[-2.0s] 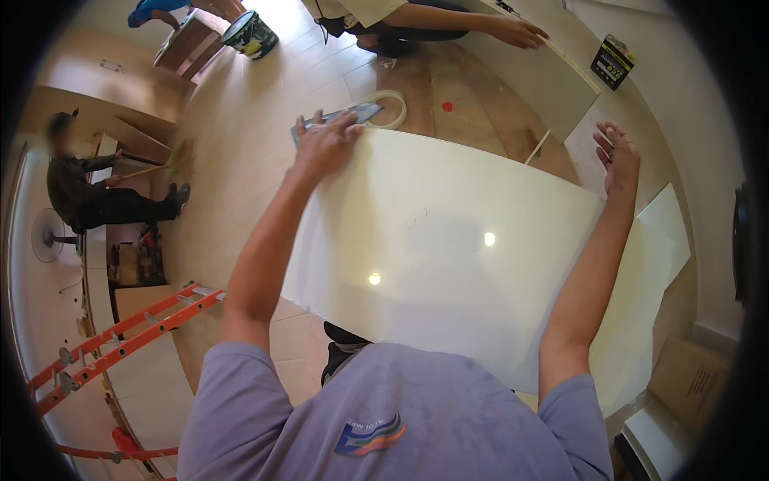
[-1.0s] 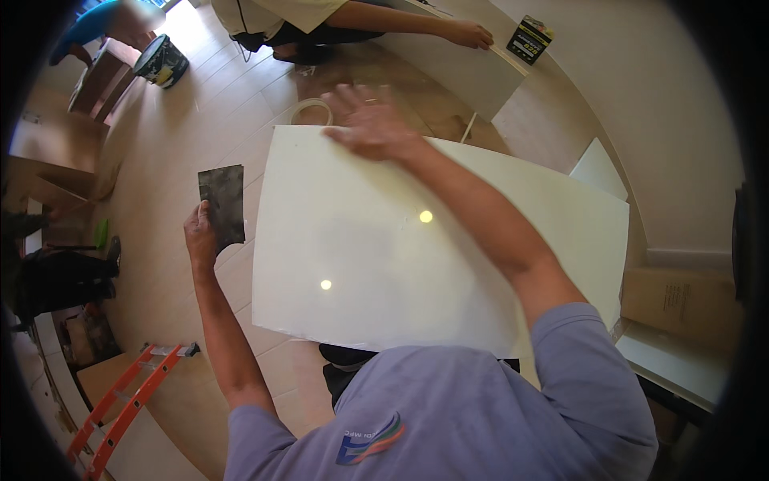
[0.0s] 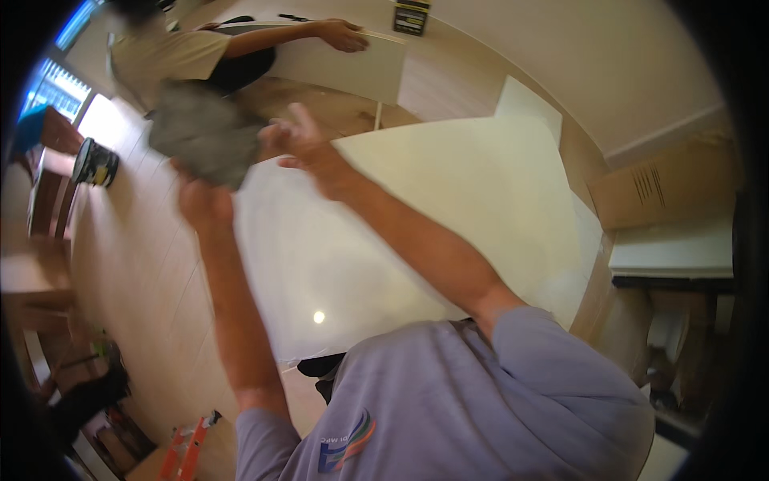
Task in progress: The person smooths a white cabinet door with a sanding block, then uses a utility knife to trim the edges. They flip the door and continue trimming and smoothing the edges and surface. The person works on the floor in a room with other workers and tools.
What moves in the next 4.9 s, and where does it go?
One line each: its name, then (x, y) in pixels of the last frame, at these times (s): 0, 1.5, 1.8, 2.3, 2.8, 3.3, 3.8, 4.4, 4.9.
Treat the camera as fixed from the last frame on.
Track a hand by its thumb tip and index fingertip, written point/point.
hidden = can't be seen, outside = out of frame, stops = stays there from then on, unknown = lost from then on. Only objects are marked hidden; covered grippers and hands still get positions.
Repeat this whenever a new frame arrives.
glossy white cabinet door: (396, 228) (373, 237) (371, 234) (378, 232) stops
gray sandpaper piece: (204, 135) (393, 132) (425, 124) (431, 133) (466, 120) (421, 119) (453, 121) (482, 118) (483, 117)
left hand: (176, 161)/(190, 139) (297, 139)/(282, 131) (298, 143)/(283, 140) (301, 138)/(287, 135) (293, 139)/(281, 137) (289, 141)/(277, 136) (293, 145)/(282, 137) (292, 138)/(282, 133) (291, 137)/(282, 133)
right hand: (267, 138)/(290, 111) (400, 145)/(388, 133) (431, 136)/(420, 127) (428, 137)/(418, 131) (471, 132)/(462, 123) (427, 133)/(421, 128) (471, 137)/(455, 121) (490, 134)/(478, 120) (490, 141)/(476, 120)

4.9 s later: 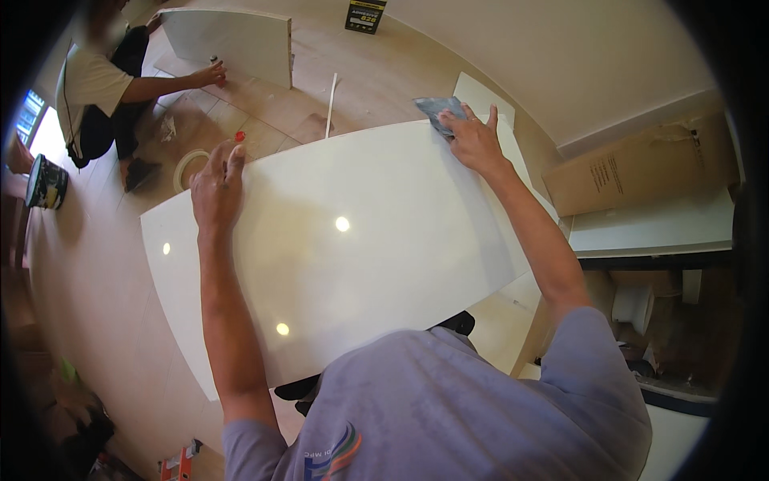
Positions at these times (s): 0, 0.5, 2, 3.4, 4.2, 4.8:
glossy white cabinet door: (345, 240) (338, 242) (329, 247) (332, 248) (345, 239) (333, 248)
gray sandpaper piece: (441, 114) (397, 122) (272, 154) (238, 168) (290, 147) (222, 177)
left hand: (240, 147)/(230, 143) (232, 151)/(221, 143) (214, 139)/(207, 129) (150, 176)/(147, 182) (151, 174)/(148, 178) (155, 165)/(147, 170)
right hand: (449, 139)/(433, 118) (410, 138)/(398, 122) (272, 168)/(269, 155) (249, 179)/(233, 166) (311, 166)/(287, 146) (243, 184)/(216, 168)

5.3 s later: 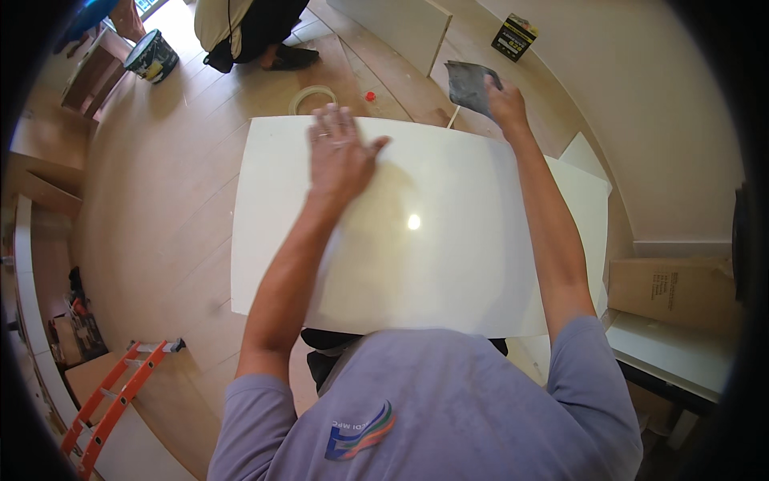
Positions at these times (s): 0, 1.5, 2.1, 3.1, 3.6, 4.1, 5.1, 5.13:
glossy white cabinet door: (415, 226) (458, 220) (373, 201) (407, 217) (397, 208) (363, 216) (394, 198) (395, 198)
gray sandpaper piece: (473, 89) (533, 143) (621, 254) hidden hidden hidden hidden hidden
gray utility knife: hidden hidden (490, 299) (599, 308) (591, 135) (302, 219) (224, 201) (226, 194)
left hand: (385, 137)/(341, 107) (329, 225)/(326, 225) (145, 247)/(164, 246) (213, 146)/(209, 157) (450, 167)/(457, 143) (307, 188)/(316, 189) (239, 170)/(232, 176) (240, 164)/(233, 170)
right hand: (486, 76)/(486, 83) (554, 140)/(558, 143) (626, 265)/(624, 265) (604, 315)/(599, 316) (576, 156)/(595, 144) (510, 154)/(517, 135) (516, 129)/(515, 130) (516, 130)/(516, 131)

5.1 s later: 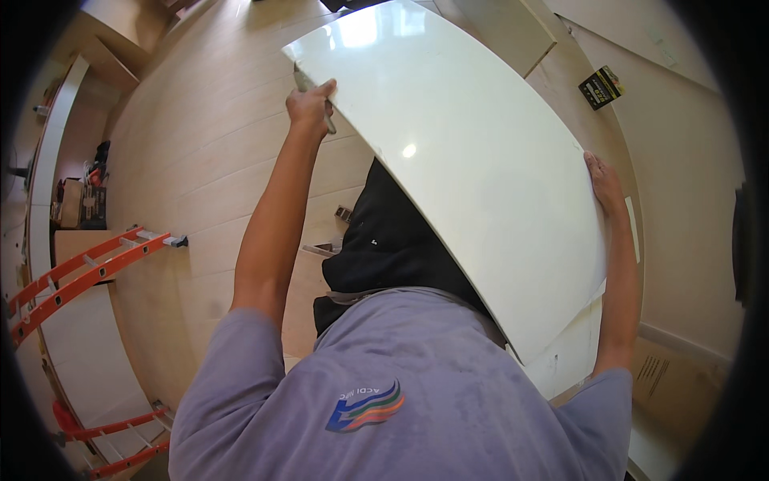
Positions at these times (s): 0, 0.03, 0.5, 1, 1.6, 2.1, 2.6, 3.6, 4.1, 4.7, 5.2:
glossy white cabinet door: (469, 162) (469, 163) (487, 175) (457, 181) (458, 146) (448, 110) (468, 89) (470, 92) (468, 97) (466, 99) (490, 106)
gray utility knife: (314, 99) (317, 95) (353, 99) (347, 88) (328, 79) (402, 3) outside outside outside (514, 14) (532, 42)
left hand: (335, 82)/(325, 85) (338, 77)/(327, 81) (376, 81)/(363, 86) (368, 76)/(361, 75) (342, 72)/(341, 65) outside outside outside (524, 11)/(531, 10) (528, 31)/(538, 31) (529, 63)/(547, 63)
right hand: (587, 153)/(584, 156) (587, 154)/(585, 157) (591, 166)/(590, 169) (556, 198)/(551, 195) (544, 209)/(567, 181) (527, 38)/(536, 35) (529, 36)/(530, 34) (525, 37)/(525, 30) (531, 31)/(531, 40) (572, 51)/(540, 47) (589, 70)/(557, 63)

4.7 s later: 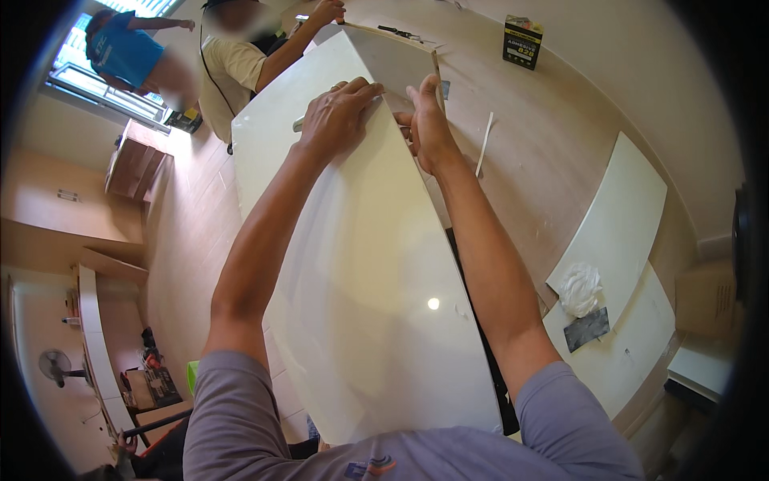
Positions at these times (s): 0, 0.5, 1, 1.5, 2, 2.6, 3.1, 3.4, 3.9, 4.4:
glossy white cabinet door: (361, 240) (374, 252) (352, 240) (357, 226) (359, 224) (361, 230) (358, 237) (359, 235) (363, 247) (370, 273)
gray utility knife: (333, 112) (351, 151) (307, 90) (313, 57) (315, 61) (318, 79) (323, 92) (330, 104) (346, 137) (374, 200)
left hand: (370, 103)/(382, 90) (389, 156)/(408, 134) (336, 77)/(349, 62) (341, 48)/(350, 35) (341, 54)/(352, 41) (351, 71)/(361, 60) (348, 87)/(369, 74) (357, 102)/(377, 89) (365, 142)/(399, 123) (397, 211)/(429, 189)
right hand: (432, 78)/(410, 93) (468, 79)/(440, 92) (393, 103)/(385, 109) (376, 118)/(370, 118) (377, 110)/(369, 116) (400, 93)/(374, 118) (414, 88)/(389, 111) (433, 87)/(407, 103) (464, 85)/(435, 91) (500, 104)/(467, 109)

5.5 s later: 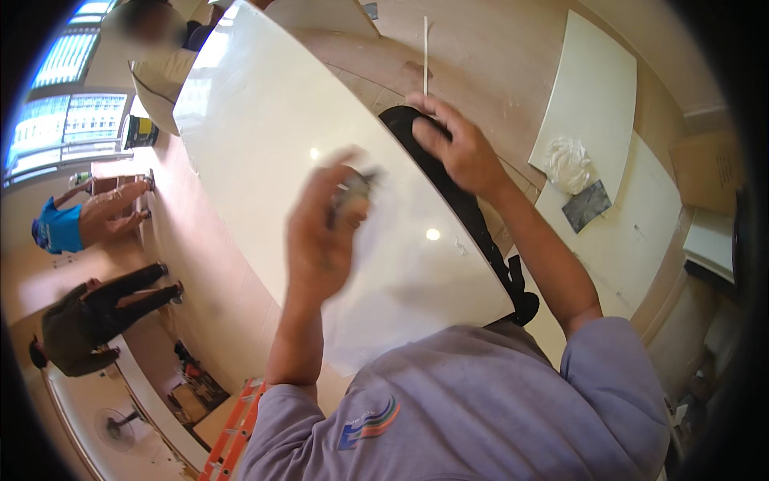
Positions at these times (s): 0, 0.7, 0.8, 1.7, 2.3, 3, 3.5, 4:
glossy white cabinet door: (318, 192) (307, 188) (303, 179) (298, 154) (243, 151) (269, 137) (267, 122) (265, 112)
gray utility knife: (351, 196) (329, 204) (328, 205) (331, 210) (321, 217) (270, 202) (168, 28) outside
left hand: (360, 199)/(353, 164) (312, 174)/(318, 156) (310, 173)/(318, 154) (320, 180)/(328, 159) (315, 192)/(320, 166) (263, 180)/(274, 154) (182, 6)/outside outside
right hand: (417, 125)/(417, 104) (330, 64)/(340, 57) (314, 44)/(324, 41) (254, 5)/(263, 8) (276, 38)/(283, 31) outside (221, 1)/outside outside

